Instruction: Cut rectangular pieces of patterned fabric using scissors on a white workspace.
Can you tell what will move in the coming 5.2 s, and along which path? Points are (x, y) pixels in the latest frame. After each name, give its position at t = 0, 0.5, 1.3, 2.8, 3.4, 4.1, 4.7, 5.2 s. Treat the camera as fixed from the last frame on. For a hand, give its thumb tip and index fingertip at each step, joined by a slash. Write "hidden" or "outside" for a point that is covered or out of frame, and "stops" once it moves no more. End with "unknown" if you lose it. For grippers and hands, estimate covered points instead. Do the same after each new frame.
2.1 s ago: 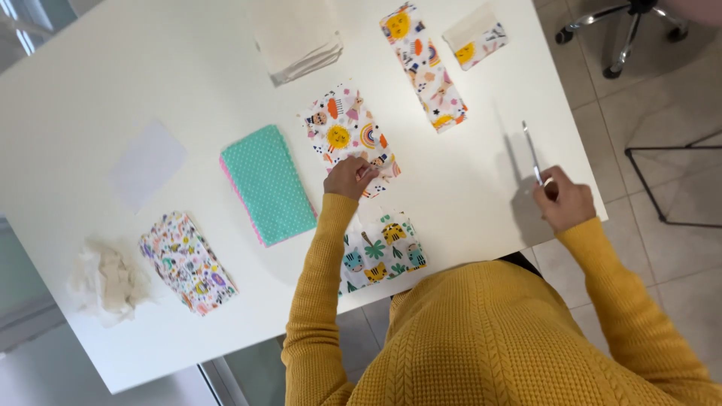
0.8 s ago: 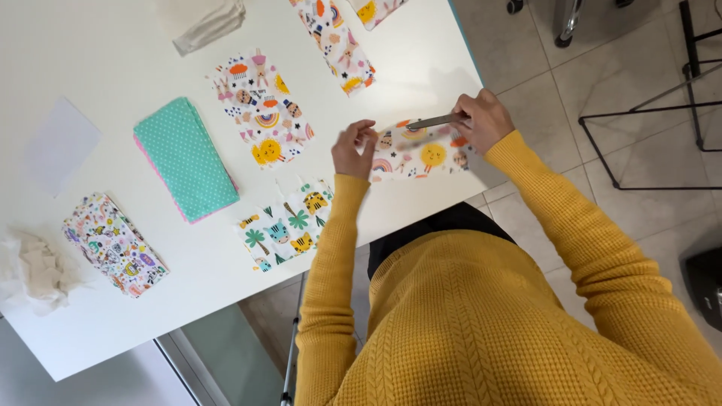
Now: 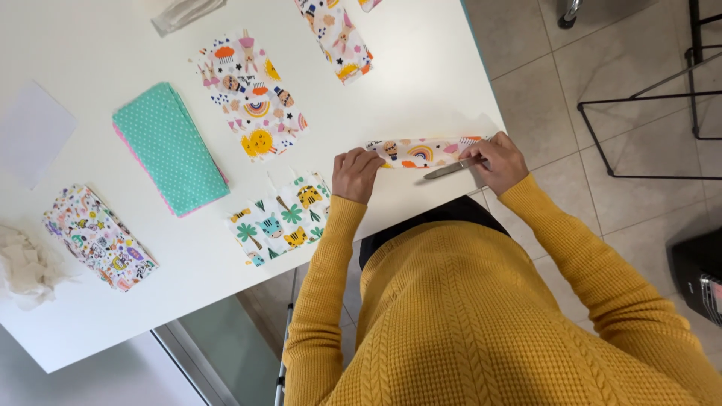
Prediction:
metal scissors: (460, 166) (467, 169) (486, 192) (456, 193) (455, 195) (450, 199) (452, 194) (454, 192)
sun and rainbow print fabric piece: (426, 152) (423, 153) (415, 125) (430, 112) (431, 133) (428, 148) (432, 157) (433, 160)
left hand: (377, 163)/(379, 159) (384, 167)/(376, 154) (434, 164)/(399, 90) (438, 164)/(423, 75) (439, 183)/(425, 98) (440, 195)/(424, 114) (444, 202)/(430, 124) (439, 205)/(430, 127)
right hand: (472, 159)/(468, 153) (482, 168)/(471, 162) (492, 226)/(476, 206) (468, 215)/(448, 219) (472, 215)/(445, 224) (460, 221)/(446, 230) (468, 212)/(442, 223) (466, 212)/(446, 220)

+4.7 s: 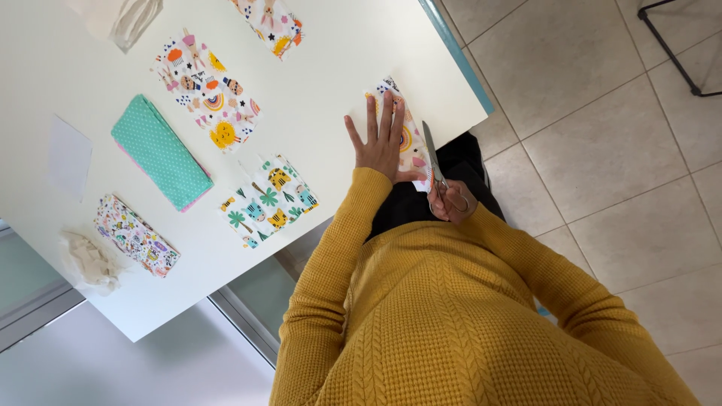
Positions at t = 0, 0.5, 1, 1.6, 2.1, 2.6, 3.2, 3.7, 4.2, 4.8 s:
metal scissors: (437, 171) (436, 170) (430, 160) (428, 150) (430, 142) (422, 130) (404, 68) (362, 56) (390, 80) (377, 40)
sun and rainbow print fabric piece: (406, 136) (408, 139) (406, 142) (405, 143) (407, 144) (404, 143) (349, 137) (326, 130) (230, 18) outside
left hand: (429, 181)/(396, 103) (426, 184)/(396, 105) (417, 183)/(395, 109) (420, 181)/(393, 111) (423, 179)/(398, 110) (423, 181)/(399, 112) (388, 160)/(330, 106) (315, 97)/(297, 88) outside (237, 113)/(224, 100)
right hand: (454, 190)/(434, 201) (447, 192)/(435, 198) (445, 178)/(427, 188) (439, 168)/(428, 181) (430, 163)/(429, 169) (423, 150)/(426, 164) (423, 105)/(422, 74) (396, 80)/(378, 59) (292, 64)/(304, 40) (379, 67)/(384, 31)

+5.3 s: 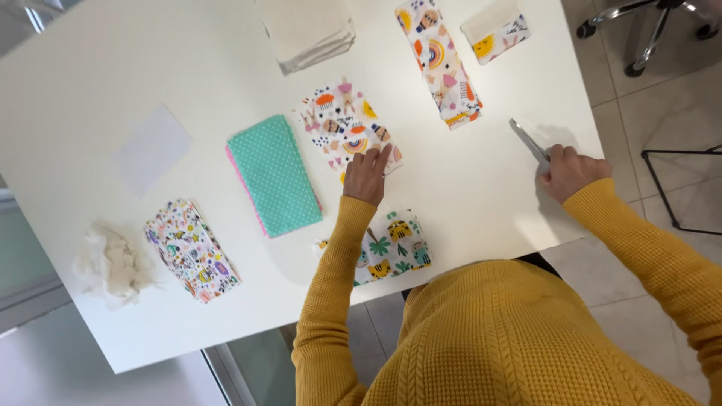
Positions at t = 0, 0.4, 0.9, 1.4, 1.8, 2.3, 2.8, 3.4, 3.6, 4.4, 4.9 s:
metal scissors: (538, 152) (520, 185) (511, 202) (517, 191) (523, 148) (510, 178) (506, 181) (504, 209) (515, 211) (530, 257) (527, 243)
sun and rainbow print fabric piece: (347, 133) (347, 131) (348, 126) (503, 168) (481, 184) (478, 184) (475, 186) (473, 186) (474, 178) (484, 161) (490, 157)
left hand: (374, 169)/(387, 148) (379, 157)/(370, 164) (367, 148)/(363, 146) (477, 205)/(488, 195) (435, 169)/(437, 164) (431, 200)/(436, 196) (430, 202)/(436, 199) (476, 202)/(446, 175) (487, 192)/(453, 162) (490, 195)/(492, 131) (501, 200)/(502, 125)
right hand: (549, 178)/(563, 161) (522, 204)/(522, 204) (516, 219)/(510, 217) (508, 205)/(507, 173) (528, 166)/(534, 158) (524, 188)/(523, 179) (523, 190)/(522, 182) (528, 223)/(515, 210) (530, 232)/(518, 217) (536, 286)/(531, 277) (549, 266)/(528, 273)

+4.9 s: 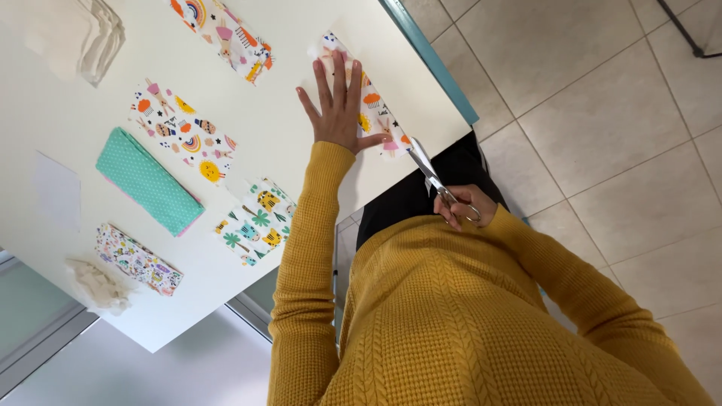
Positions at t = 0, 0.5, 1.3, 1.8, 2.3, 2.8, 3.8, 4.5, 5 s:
metal scissors: (435, 182) (432, 187) (427, 188) (472, 154) (441, 120) (444, 119) (436, 184) (432, 178) (434, 177)
left hand: (394, 145)/(353, 66) (400, 138)/(361, 64) (397, 144)/(358, 64) (406, 137)/(350, 70) (408, 121)/(350, 73) (414, 137)/(352, 73) (395, 154)/(352, 75) (395, 157)/(350, 79) (397, 160)/(346, 81)
right hand: (448, 207)/(441, 213) (437, 212)/(435, 212) (430, 213)/(432, 214) (436, 180)/(447, 178) (420, 146)/(433, 145) (422, 142)/(436, 144) (448, 212)/(441, 215) (451, 199)/(439, 205) (452, 200)/(442, 206)

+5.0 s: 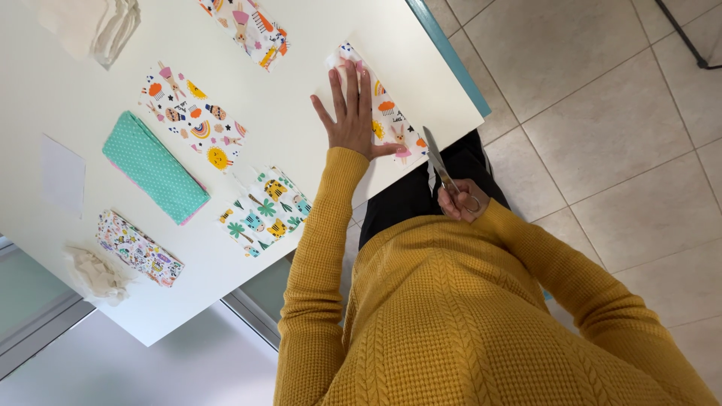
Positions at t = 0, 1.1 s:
metal scissors: (443, 175) (429, 171)
sun and rainbow print fabric piece: (382, 107) (387, 129)
left hand: (406, 157)/(357, 76) (414, 174)/(372, 97)
right hand: (461, 198)/(450, 204) (446, 199)/(440, 206)

